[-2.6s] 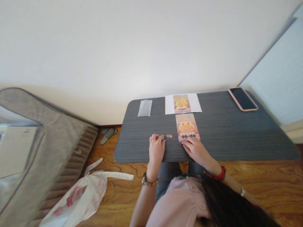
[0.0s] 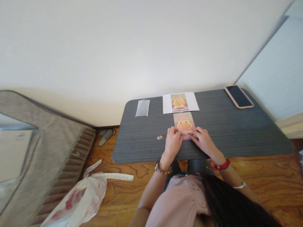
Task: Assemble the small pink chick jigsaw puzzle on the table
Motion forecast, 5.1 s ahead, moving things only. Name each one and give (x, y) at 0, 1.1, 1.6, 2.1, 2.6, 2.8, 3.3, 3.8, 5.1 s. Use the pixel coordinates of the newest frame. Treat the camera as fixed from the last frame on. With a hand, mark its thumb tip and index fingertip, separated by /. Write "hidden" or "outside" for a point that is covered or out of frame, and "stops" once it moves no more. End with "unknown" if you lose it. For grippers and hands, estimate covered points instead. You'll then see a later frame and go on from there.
small pink jigsaw piece: (160, 137) (160, 137) (160, 137) (160, 137) (160, 137) (160, 137) (160, 137) (159, 137) (169, 139)
left hand: (182, 135)/(183, 136) (188, 134)/(189, 134) (188, 134)/(188, 134) (189, 138)/(192, 134) (189, 140)/(191, 136) (188, 140)/(191, 134) (189, 141)/(191, 135) (159, 137)/(158, 134) (166, 139)/(166, 140)
right hand: (191, 136)/(189, 136) (194, 134)/(194, 135) (195, 135)/(194, 135) (196, 137)/(193, 136) (195, 138)/(193, 136) (195, 138)/(193, 137) (195, 138)/(192, 136) (199, 136)/(197, 132) (171, 139)/(171, 139)

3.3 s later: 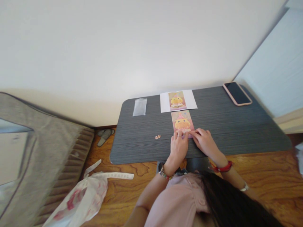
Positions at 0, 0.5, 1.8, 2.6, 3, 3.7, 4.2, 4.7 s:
small pink jigsaw piece: (158, 137) (158, 137) (167, 138) (180, 132) (180, 133) (180, 134) (180, 134) hidden
left hand: (187, 140)/(189, 134) (157, 137)/(156, 134) (164, 138)/(165, 139) (177, 134)/(178, 134) (177, 137)/(180, 134) (177, 139)/(179, 135) stops
right hand: (193, 137)/(190, 135) (197, 135)/(196, 131) (169, 138)/(169, 139) (184, 134)/(183, 134) (184, 135)/(183, 134) (184, 137)/(181, 135) (184, 138)/(181, 136) (187, 140)/(181, 136)

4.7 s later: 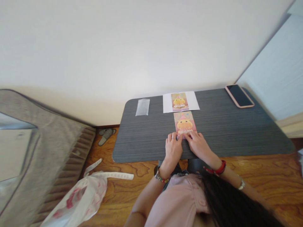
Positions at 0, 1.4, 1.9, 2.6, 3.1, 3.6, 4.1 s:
left hand: (179, 141)/(182, 135) (176, 131)/(173, 117) (176, 130)/(171, 117) (172, 116)/(170, 112) (173, 117)/(170, 113) (173, 117)/(170, 113) (176, 118)/(172, 114)
right hand: (189, 140)/(183, 137) (192, 130)/(188, 116) (192, 128)/(189, 114) (189, 117)/(187, 111) (190, 117)/(188, 111) (190, 117)/(188, 111) (192, 117)/(191, 111)

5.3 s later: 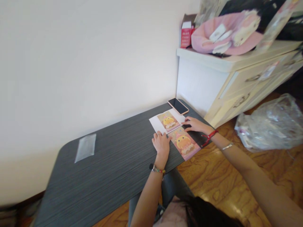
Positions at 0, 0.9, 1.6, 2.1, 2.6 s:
left hand: (170, 138)/(165, 136) (169, 138)/(165, 135) (161, 146)/(159, 147) (167, 166)/(164, 176) (167, 165)/(164, 174)
right hand: (185, 131)/(181, 125) (185, 131)/(181, 125) (201, 129)/(203, 134) (169, 173)/(179, 180) (168, 172)/(175, 179)

